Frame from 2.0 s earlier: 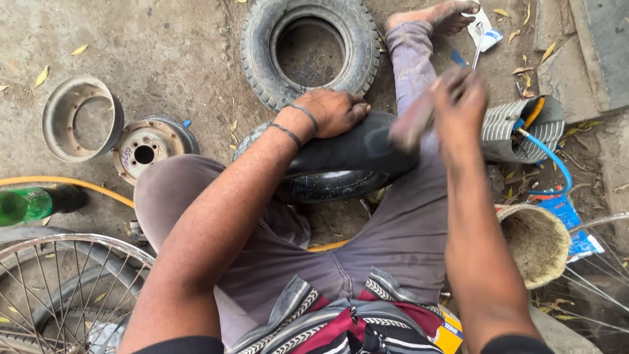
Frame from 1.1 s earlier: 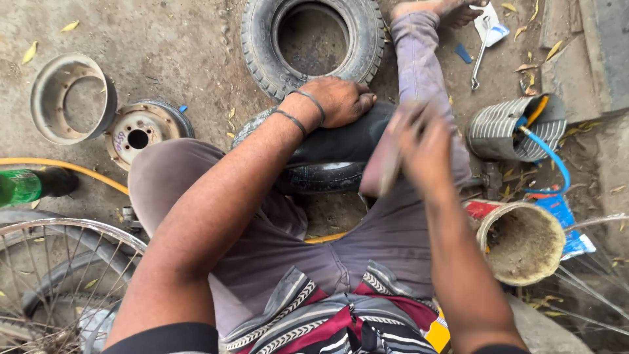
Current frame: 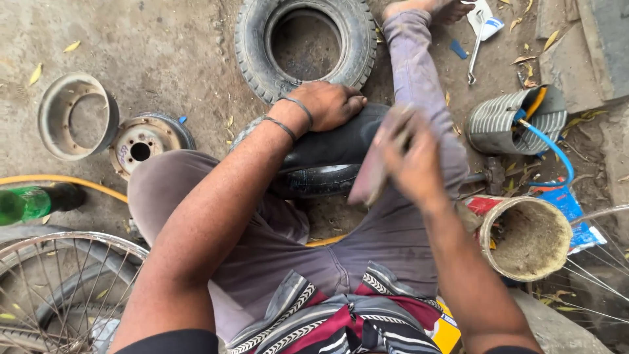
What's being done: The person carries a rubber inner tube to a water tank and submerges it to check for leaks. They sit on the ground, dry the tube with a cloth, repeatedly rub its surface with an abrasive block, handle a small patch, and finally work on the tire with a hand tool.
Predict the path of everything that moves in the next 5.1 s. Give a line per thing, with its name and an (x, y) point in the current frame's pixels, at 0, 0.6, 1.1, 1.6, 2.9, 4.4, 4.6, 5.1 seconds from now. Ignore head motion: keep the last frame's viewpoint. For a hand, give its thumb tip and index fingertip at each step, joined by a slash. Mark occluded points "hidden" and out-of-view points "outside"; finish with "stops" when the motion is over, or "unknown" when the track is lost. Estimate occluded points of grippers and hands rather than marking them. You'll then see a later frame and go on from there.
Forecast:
reddish abrasive block: (381, 157) (405, 134) (475, 153) (500, 215) hidden hidden hidden hidden
yellow and red glue tube: hidden hidden hidden hidden (367, 60) (544, 31) (454, 88) (408, 99)
left hand: (365, 99)/(358, 99) (358, 103)/(355, 97) (342, 104)/(341, 100) (345, 101)/(344, 100) (368, 85)/(358, 44) (360, 85)/(347, 29) (357, 83)/(350, 67) (358, 83)/(352, 73)
right hand: (394, 129)/(402, 112) (429, 98)/(428, 101) (507, 166)/(513, 175) (473, 243)/(476, 237) (373, 39)/(388, 38) (511, 47)/(521, 24) (445, 94)/(446, 83) (395, 104)/(398, 95)

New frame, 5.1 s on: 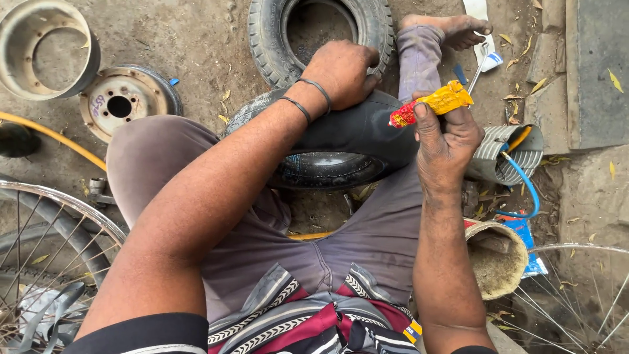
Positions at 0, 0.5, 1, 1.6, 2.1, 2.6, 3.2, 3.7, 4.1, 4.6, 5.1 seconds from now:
yellow and red glue tube: (432, 104) (433, 109) (410, 56) (372, 61) (373, 68) (374, 69) (371, 69) (357, 66) (362, 78) (368, 76) (370, 78)
left hand: (376, 78)/(371, 67) (376, 80)/(373, 68) (387, 68)/(376, 59) (367, 67)/(363, 50) (368, 72)/(365, 56) (367, 73)/(367, 56) (370, 75)/(366, 62) (355, 76)/(356, 61) (355, 84)/(357, 68) (360, 79)/(359, 69) (364, 79)/(372, 67)
right hand: (419, 106)/(421, 99) (422, 108)/(427, 101) (399, 80)/(406, 62) (390, 124)/(402, 75) (395, 122)/(393, 87) (389, 117)/(392, 96) (389, 132)/(385, 102) (384, 129)/(389, 108) (382, 143)/(386, 109) (384, 139)/(387, 110) (425, 120)/(426, 107)

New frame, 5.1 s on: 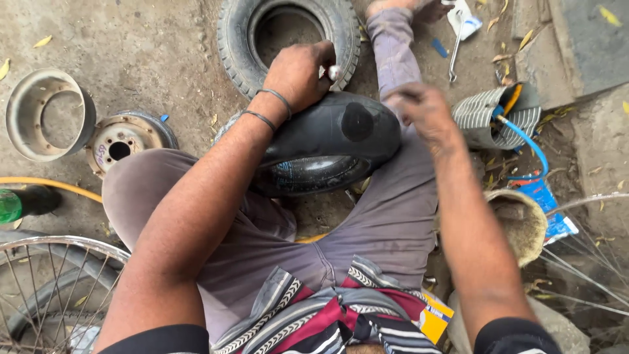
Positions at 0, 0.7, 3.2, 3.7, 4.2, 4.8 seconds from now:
black rubber inner tube: (316, 142) (323, 138) hidden hidden hidden (306, 90)
yellow and red glue tube: (333, 74) (339, 53) hidden hidden hidden hidden
thin metal pin tool: hidden hidden hidden (418, 158) (433, 86) (314, 95)
left hand: (327, 76)/(333, 63) (326, 60)/(333, 49) unknown
right hand: (399, 101)/(397, 87) (357, 51)/(358, 37) (372, 180)/(381, 172) (411, 153)/(417, 152) (432, 93)/(441, 89) (318, 95)/(313, 93)

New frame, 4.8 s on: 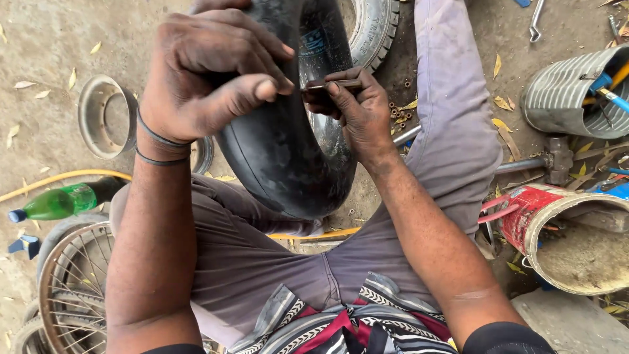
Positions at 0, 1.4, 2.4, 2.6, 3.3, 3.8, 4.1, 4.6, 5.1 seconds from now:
black rubber inner tube: (285, 108) (289, 103) (295, 104) (295, 103) (295, 102) (291, 102) (292, 103) (295, 102) (295, 96)
left hand: (278, 90)/(268, 92) (344, 123)/(341, 105) (356, 140)/(339, 122) (354, 137)/(341, 119) (355, 134)/(349, 116) (354, 129)/(342, 115) (354, 130)/(344, 116) (361, 130)/(353, 114) (349, 52)/(340, 45)
right hand: (336, 86)/(333, 82) (359, 89)/(346, 65) (357, 106)/(348, 73) (355, 109)/(343, 75) (363, 95)/(353, 61) (351, 108)/(346, 68) (357, 107)/(346, 72) (360, 104)/(354, 87) (384, 77)/(382, 69)

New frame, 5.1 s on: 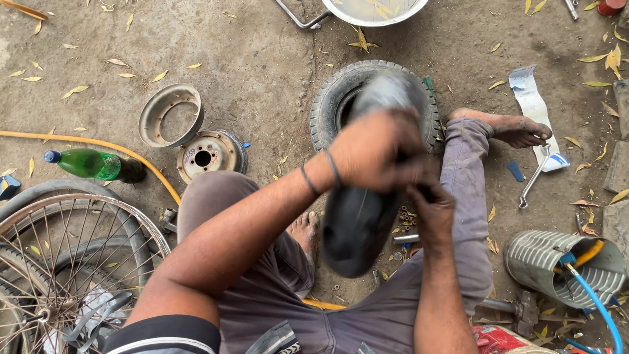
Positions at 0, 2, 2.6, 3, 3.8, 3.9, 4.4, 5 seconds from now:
black rubber inner tube: (374, 175) hidden (385, 163) (377, 189) (371, 229) stops
small round repair patch: hidden hidden hidden outside (413, 179) (410, 181) stops
right hand: (416, 188)/(415, 182) outside outside outside (418, 181)/(428, 175) (415, 185)/(421, 179) (404, 190)/(409, 185) (409, 190)/(417, 184)

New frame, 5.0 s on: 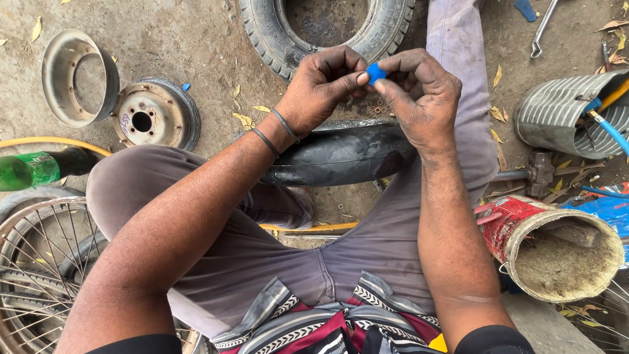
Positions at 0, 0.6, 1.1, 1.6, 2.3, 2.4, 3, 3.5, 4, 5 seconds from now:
small round repair patch: (375, 73) (376, 74) (374, 76) (371, 70) (371, 83) (371, 84) (370, 79) (370, 77) (368, 84) (419, 67)
left hand: (366, 77)/(364, 80) (368, 82)/(368, 81) (370, 82)/(368, 73) (369, 78)/(364, 76) (367, 89)/(363, 84) (369, 92)/(364, 87) (368, 86)/(364, 80) (363, 79)/(360, 75) (362, 81)/(362, 77) unknown
right hand: (375, 80)/(384, 68) (372, 84)/(382, 69) (372, 79)/(379, 75) (371, 80)/(377, 73) (378, 84)/(381, 85) (379, 84)/(384, 85) (373, 81)/(376, 79) (428, 58)/(429, 62) (373, 86)/(376, 83) (425, 74)/(430, 73)

